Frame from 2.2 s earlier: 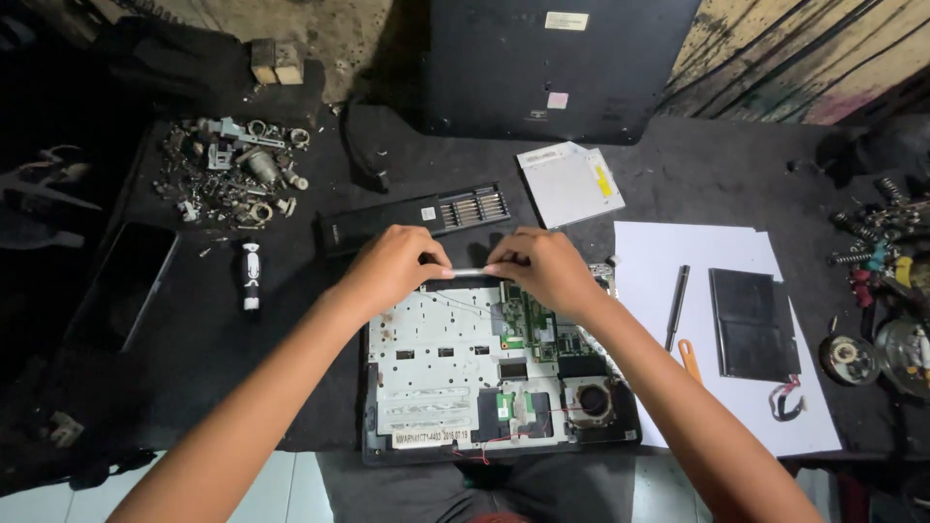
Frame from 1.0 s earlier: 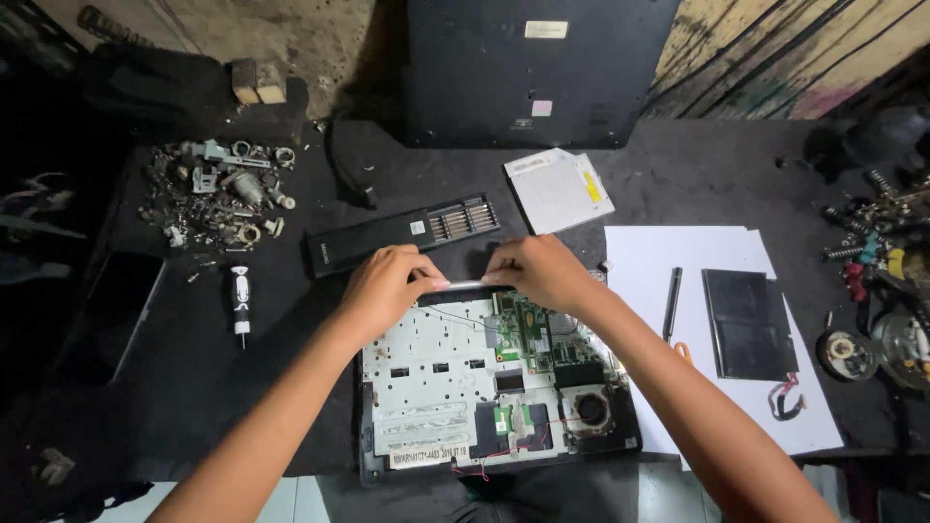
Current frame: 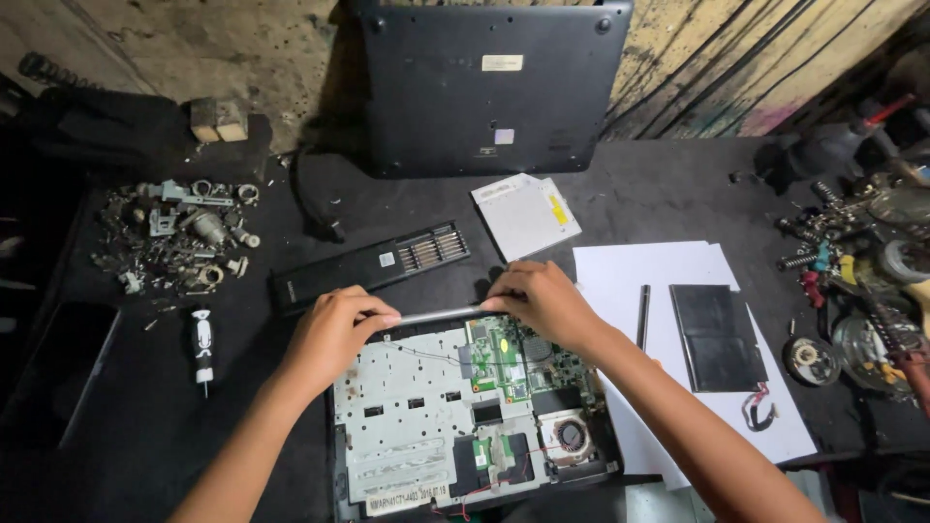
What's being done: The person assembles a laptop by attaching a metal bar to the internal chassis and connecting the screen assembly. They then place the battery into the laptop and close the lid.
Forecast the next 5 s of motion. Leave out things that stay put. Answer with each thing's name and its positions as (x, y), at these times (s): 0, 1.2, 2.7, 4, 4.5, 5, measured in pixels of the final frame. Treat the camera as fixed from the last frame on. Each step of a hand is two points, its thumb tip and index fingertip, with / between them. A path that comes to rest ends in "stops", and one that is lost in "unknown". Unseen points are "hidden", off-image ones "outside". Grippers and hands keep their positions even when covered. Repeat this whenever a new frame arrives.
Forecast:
left hand: (393, 317)/(396, 319) (349, 333)/(353, 334) (459, 333)/(452, 317) unknown
right hand: (486, 303)/(493, 300) (526, 300)/(529, 299) (531, 321)/(533, 315) (597, 476)/(619, 449) (499, 513)/(499, 469) (498, 509)/(495, 467)

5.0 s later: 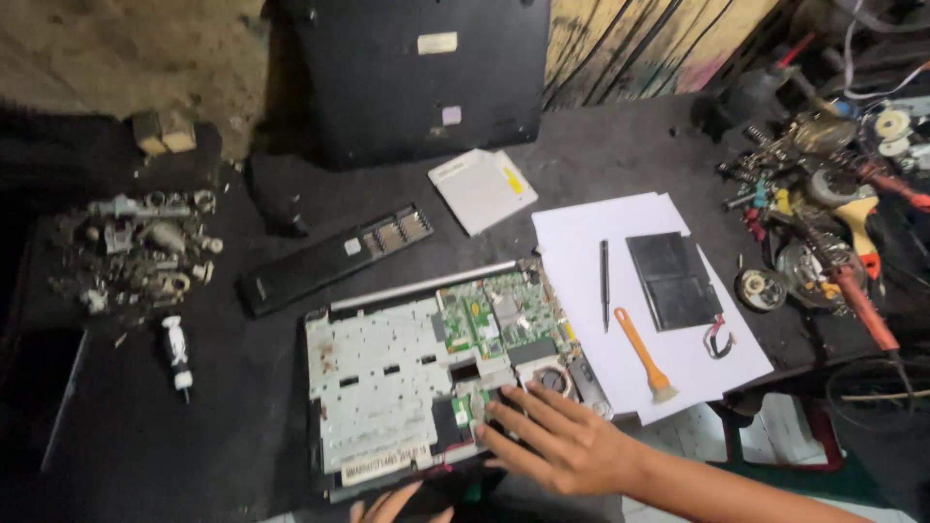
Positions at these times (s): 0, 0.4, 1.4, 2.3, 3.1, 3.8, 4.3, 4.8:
laptop with exposed internals: (453, 375) (454, 364) (422, 302) (432, 298) stops
left hand: (445, 506)/(424, 485) (488, 518)/(474, 459) (477, 522)/(468, 452) (382, 361)/(355, 317) (382, 357)/(348, 311) (383, 360)/(346, 312) (332, 327)/(261, 287) (344, 311)/(308, 296)
right hand: (487, 469)/(478, 428) (475, 441)/(472, 408) (415, 136)/(432, 133) (521, 299)/(520, 277) (525, 295)/(511, 278) (522, 302)/(499, 283) (524, 270)/(563, 253) (507, 280)/(506, 231)

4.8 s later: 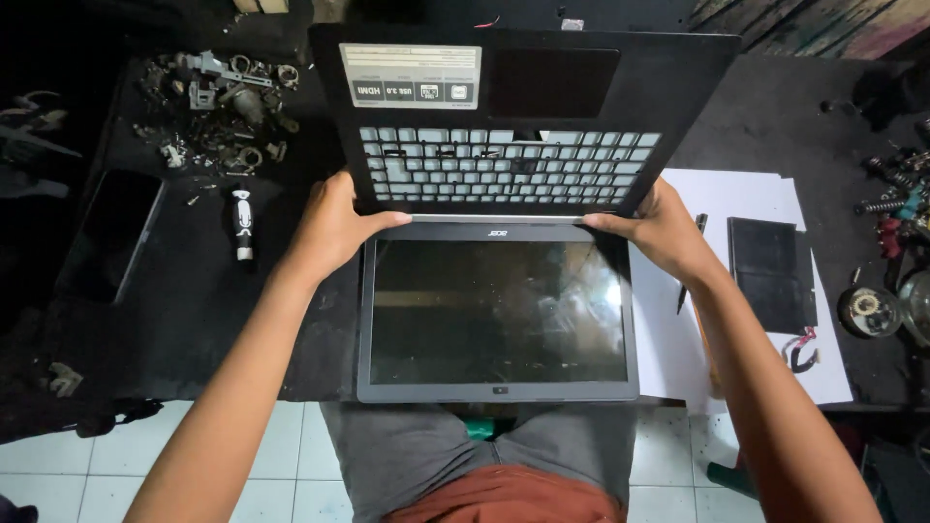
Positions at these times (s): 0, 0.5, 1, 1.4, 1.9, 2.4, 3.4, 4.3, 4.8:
laptop with exposed internals: (497, 224) (498, 224) (498, 223) (504, 224) (504, 261) (502, 316) stops
left hand: (408, 217)/(374, 193) (406, 220)/(364, 164) (412, 222)/(360, 170) (356, 173)/(302, 117) (349, 224)/(340, 176) (347, 362)/(376, 351) (523, 213)/(522, 212) (450, 208)/(448, 209) (412, 185)/(428, 184)
right hand: (586, 226)/(599, 172) (578, 226)/(597, 164) (573, 226)/(600, 161) (667, 159)/(692, 117) (690, 212)/(697, 185) (656, 364)/(632, 340) (573, 215)/(575, 212) (508, 207)/(508, 206) (507, 209)/(510, 209)

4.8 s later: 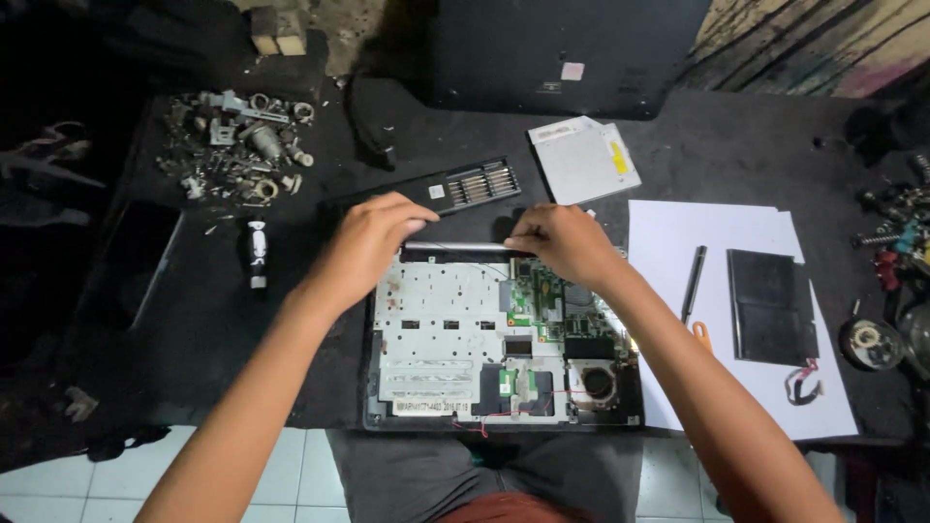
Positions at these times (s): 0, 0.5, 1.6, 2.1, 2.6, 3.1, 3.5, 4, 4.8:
left hand: (421, 220)/(437, 219) (394, 242)/(398, 244) (434, 243)/(432, 245) (432, 243)/(430, 244) (471, 377)/(472, 335) (478, 364)/(487, 343) (475, 357)/(476, 335) (487, 367)/(492, 352) (479, 358)/(494, 349)
right hand: (512, 241)/(515, 241) (515, 238)/(513, 241) (501, 242)/(510, 241) (500, 239)/(510, 246) (696, 473)/(685, 462) (596, 453)/(596, 455) (600, 453)/(606, 464) (621, 475)/(618, 475) (612, 478)/(609, 478)

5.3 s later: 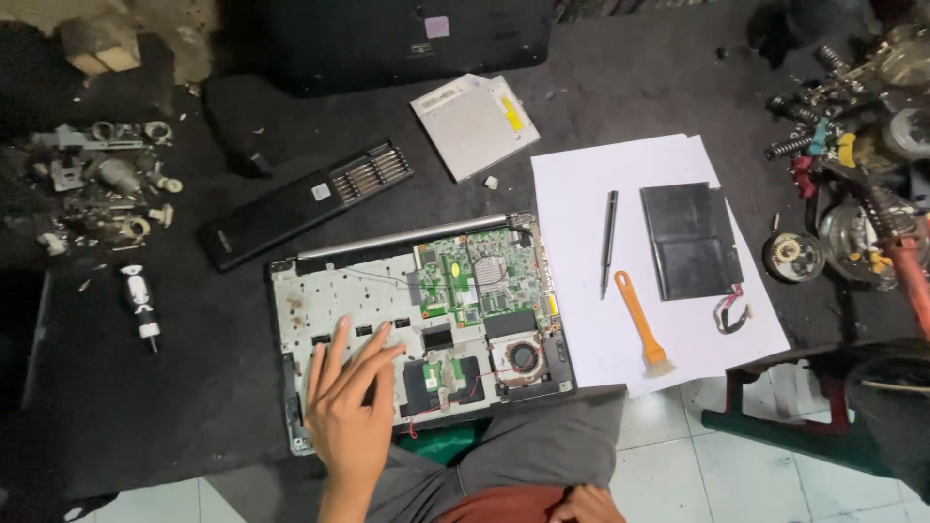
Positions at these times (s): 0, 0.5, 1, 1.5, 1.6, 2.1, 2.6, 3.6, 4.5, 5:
left hand: (388, 360)/(403, 346) (390, 361)/(405, 349) (391, 367)/(406, 354) (392, 369)/(408, 355) (391, 369)/(408, 357) (362, 363)/(371, 334) (425, 371)/(408, 307) (415, 364)/(411, 313) (410, 353)/(413, 326) (412, 359)/(415, 325)
right hand: (551, 500)/outside (513, 317)/(512, 283) (506, 292)/(503, 268) (505, 292)/(504, 279) (508, 292)/(509, 275) (507, 289)/(507, 271) (510, 294)/(501, 279) (514, 298)/(506, 285) (633, 274)/(644, 283) (609, 223)/(621, 251)

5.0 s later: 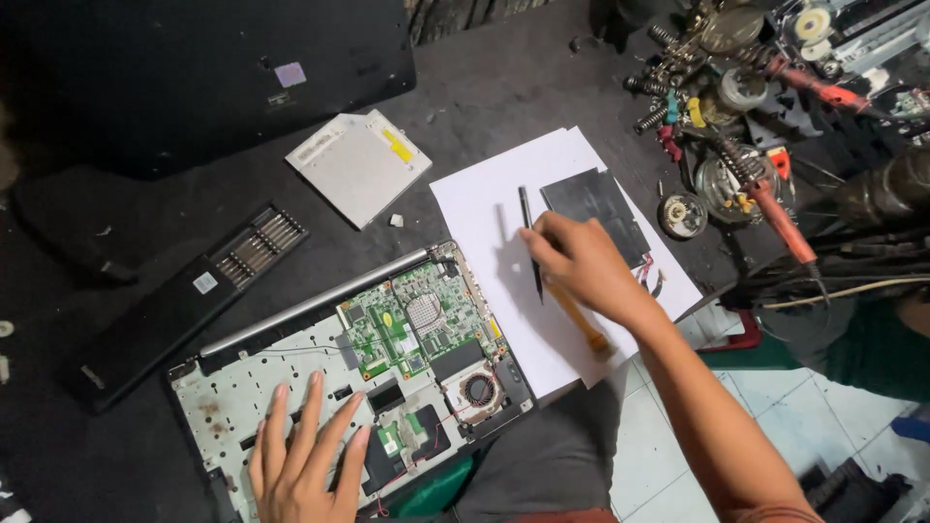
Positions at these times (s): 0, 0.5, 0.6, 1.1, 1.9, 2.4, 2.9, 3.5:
slim black screwdriver: (530, 241) (520, 252) (510, 255) (497, 269) (476, 283) (511, 315) (509, 322) (575, 307)
right hand: (524, 234)/(543, 257) (520, 260)/(530, 220) (504, 270)/(524, 218) (490, 284)/(514, 262) (468, 311)/(478, 258) (501, 335)/(532, 291) (513, 339)/(545, 309) (546, 342)/(611, 280)

